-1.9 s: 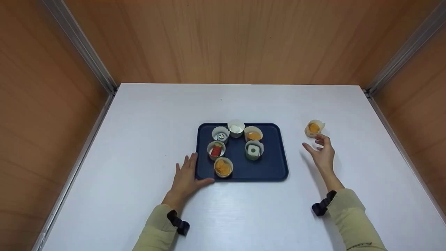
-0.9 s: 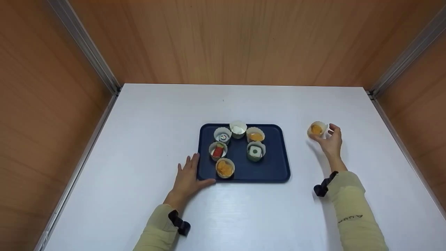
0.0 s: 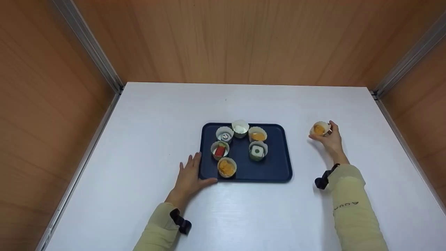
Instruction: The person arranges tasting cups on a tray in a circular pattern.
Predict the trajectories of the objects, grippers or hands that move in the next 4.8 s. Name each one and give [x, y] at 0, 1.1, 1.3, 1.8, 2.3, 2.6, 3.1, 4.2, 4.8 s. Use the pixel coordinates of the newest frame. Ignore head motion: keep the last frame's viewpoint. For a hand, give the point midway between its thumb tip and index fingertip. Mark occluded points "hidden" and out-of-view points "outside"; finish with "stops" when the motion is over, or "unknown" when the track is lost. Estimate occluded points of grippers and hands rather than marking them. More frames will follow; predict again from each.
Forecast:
paper cup with orange pieces: [321, 130] [319, 131] [318, 131] [314, 138] [309, 146] [306, 150] [296, 156] [265, 166] [253, 167]
right hand: [318, 128] [317, 129] [315, 129] [310, 136] [306, 143] [302, 149] [292, 155] [259, 165] [248, 167]

